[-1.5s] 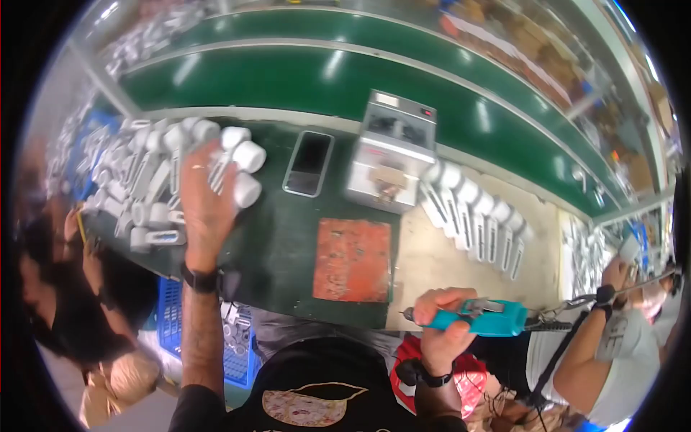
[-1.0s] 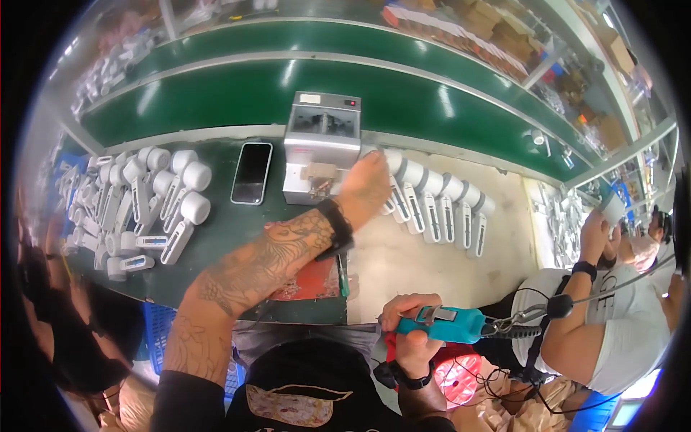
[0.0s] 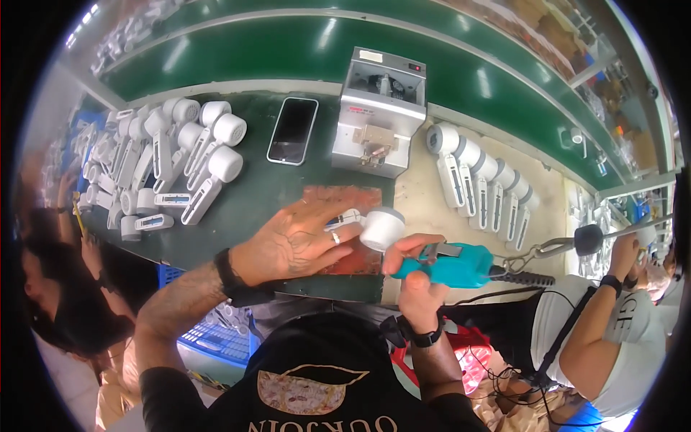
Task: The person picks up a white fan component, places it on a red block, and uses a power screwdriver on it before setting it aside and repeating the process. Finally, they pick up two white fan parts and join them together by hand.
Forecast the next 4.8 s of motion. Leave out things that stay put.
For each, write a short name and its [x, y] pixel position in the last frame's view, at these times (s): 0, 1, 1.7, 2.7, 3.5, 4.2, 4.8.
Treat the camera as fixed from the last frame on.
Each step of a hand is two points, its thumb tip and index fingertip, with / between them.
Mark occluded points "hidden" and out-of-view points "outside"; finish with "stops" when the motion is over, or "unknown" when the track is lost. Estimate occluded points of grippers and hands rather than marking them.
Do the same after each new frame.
teal power screwdriver: [451, 266] [508, 185] [465, 163] [477, 203] [513, 340] [507, 327] [495, 321]
white handheld fan: [362, 225] [381, 234] [375, 269] [381, 234] [416, 336] stops
left hand: [342, 248]/[364, 224] [370, 245]/[378, 225] [374, 281]/[380, 249] [375, 249]/[384, 218] [405, 338]/[412, 319] [403, 342]/[413, 322] [401, 347]/[407, 326]
right hand: [420, 282]/[401, 244] [504, 179]/[459, 163] [440, 152]/[424, 152] [446, 200]/[425, 187] [511, 339]/[492, 320] [502, 329]/[483, 303] [488, 323]/[469, 296]

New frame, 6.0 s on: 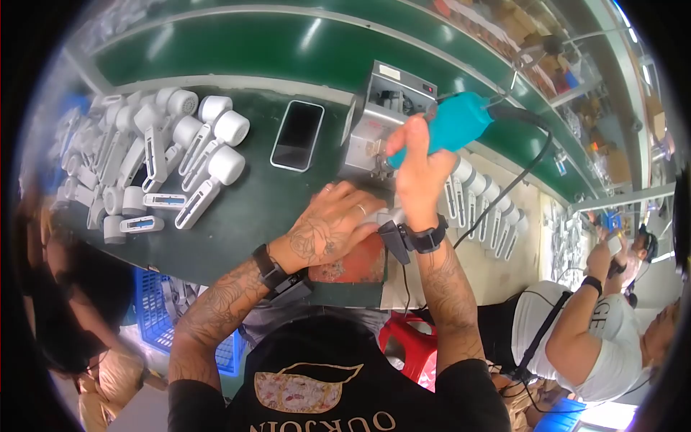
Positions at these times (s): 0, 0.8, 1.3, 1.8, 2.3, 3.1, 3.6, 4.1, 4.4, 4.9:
teal power screwdriver: [448, 127] [471, 193] [475, 192] [502, 259] [489, 259] [490, 295] [494, 300] [494, 290] [483, 287] [531, 252]
white handheld fan: [380, 218] [377, 205] [386, 200] [173, 125] [69, 141] hidden hidden hidden hidden hidden
white handheld fan: [452, 155] [452, 155] [452, 155] [452, 155] [452, 155] [452, 155] [448, 155] [479, 193] [415, 235] [395, 221]
left hand: [370, 228]/[383, 205] [368, 214]/[376, 191] [375, 213]/[384, 187] [170, 160]/[159, 140] [67, 150]/[61, 148] [471, 179]/[460, 155] [456, 159]/[430, 157] [468, 202]/[449, 181] [404, 244]/[404, 219] [379, 225]/[380, 205]
right hand: [415, 117]/[402, 125] [441, 187]/[421, 173] [437, 187]/[427, 181] [530, 260]/[498, 241] [471, 249]/[452, 239] [455, 293]/[458, 265] [476, 316]/[463, 272] [479, 306]/[466, 262] [467, 298]/[457, 256] [534, 258]/[487, 219]

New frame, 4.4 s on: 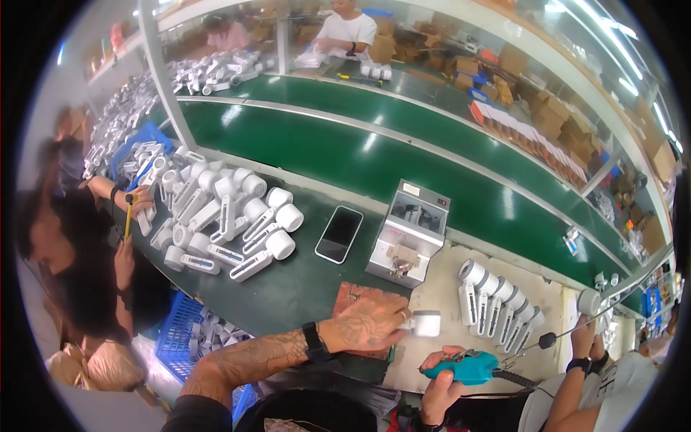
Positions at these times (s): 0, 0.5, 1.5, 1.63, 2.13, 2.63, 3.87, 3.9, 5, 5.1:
teal power screwdriver: [466, 368] [492, 328] [456, 275] [452, 273] [446, 288] [441, 220] [441, 306] [444, 304] [462, 368] [463, 374]
white handheld fan: [410, 323] [398, 314] [387, 303] [387, 303] [386, 314] [380, 305] [383, 315] [383, 314] hidden hidden
left hand: [406, 335]/[408, 315] [390, 319]/[392, 305] [385, 320]/[394, 292] [385, 319]/[391, 296] [390, 328]/[389, 304] [387, 318]/[393, 295] [382, 324]/[389, 301] [383, 323]/[390, 300] [195, 194]/[187, 174] [306, 239]/[305, 218]
right hand: [447, 373]/[449, 347] [491, 331]/[463, 310] [432, 271]/[424, 263] [427, 270]/[421, 262] [420, 284]/[418, 286] [421, 216]/[415, 218] [420, 302]/[415, 303] [423, 301]/[417, 300] [438, 373]/[433, 350] [440, 385]/[433, 357]

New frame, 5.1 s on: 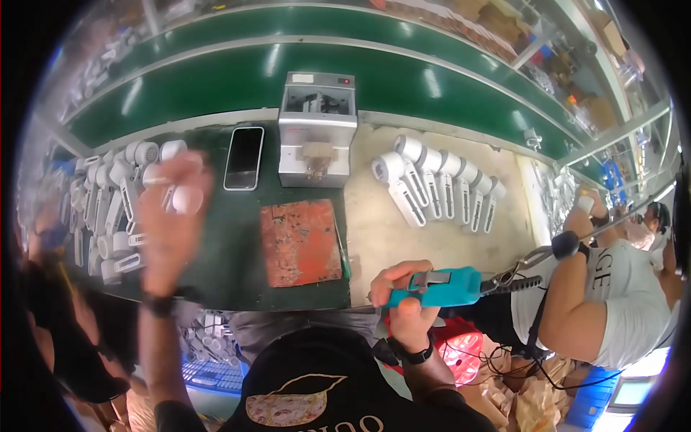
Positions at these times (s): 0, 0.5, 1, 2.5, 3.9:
teal power screwdriver: [437, 288] [450, 321] [444, 278] [381, 177] [396, 199]
white handheld fan: [398, 188] [402, 186] [361, 231] [329, 231] [333, 229]
left hand: [204, 188]/[196, 166] [416, 195]/[394, 190] [354, 243]/[349, 229] [333, 245]/[328, 218] [323, 241]/[328, 210]
right hand: [413, 311]/[395, 273] [418, 343]/[407, 301] [420, 293]/[411, 256] [348, 181]/[345, 181] [358, 209]/[353, 190]

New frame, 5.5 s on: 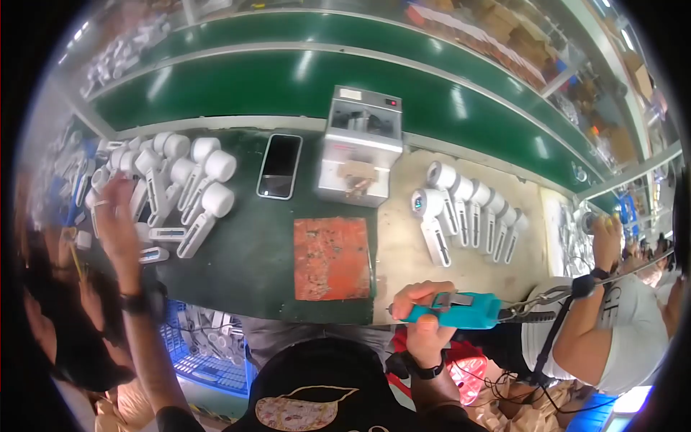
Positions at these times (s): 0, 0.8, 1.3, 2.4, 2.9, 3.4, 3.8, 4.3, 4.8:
teal power screwdriver: [456, 311] [480, 322] [488, 268] [438, 204] [429, 197] [419, 147] [453, 218] [439, 233] [473, 247]
white handheld fan: [431, 225] [437, 236] [374, 248] [361, 244] [364, 243] [357, 250] [366, 239] [364, 245] [371, 263]
left hand: [129, 189]/[120, 173] [431, 248]/[414, 235] [370, 259]/[367, 238] [366, 260]/[363, 230] [369, 259]/[367, 229] [365, 262]/[366, 231] [362, 251]/[368, 225] [363, 255]/[368, 229] [358, 267]/[365, 248]
right hand: [431, 323]/[420, 290] [448, 335]/[440, 298] [468, 278]/[438, 245] [408, 208]/[399, 192] [400, 199]/[391, 202] [387, 142]/[380, 148] [421, 213]/[408, 200] [406, 231]/[399, 225] [463, 243]/[430, 227]

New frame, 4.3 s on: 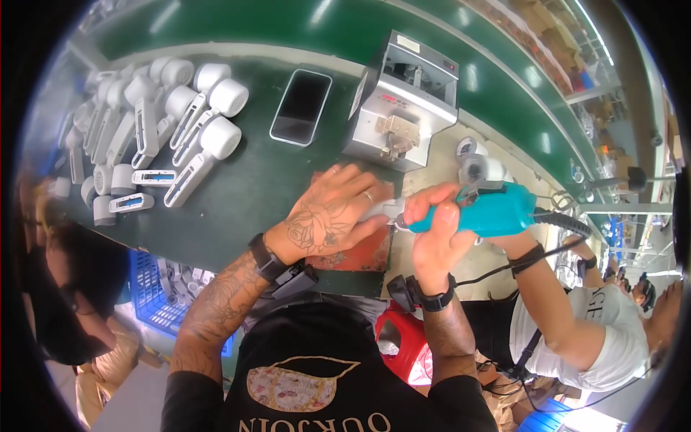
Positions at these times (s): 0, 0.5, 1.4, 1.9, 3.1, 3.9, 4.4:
teal power screwdriver: [480, 213] [508, 234] [487, 279] [473, 279] [482, 300] [482, 320] [486, 274]
white handheld fan: [389, 211] [400, 229] [66, 154] [75, 147] [77, 131] hidden hidden
white handheld fan: [475, 178] [475, 178] [475, 178] [475, 178] [475, 178] [469, 195] [417, 222]
left hand: [378, 218]/[388, 190] [370, 231]/[383, 212] [66, 181]/[61, 164] [74, 173]/[70, 157] [77, 127]/[68, 127] [464, 216]/[462, 195] [382, 224]/[404, 200]
right hand: [449, 205]/[432, 194] [501, 228]/[464, 201] [473, 286]/[445, 253] [463, 283]/[439, 251] [463, 316]/[444, 272] [462, 338]/[447, 287] [472, 290]/[449, 240]

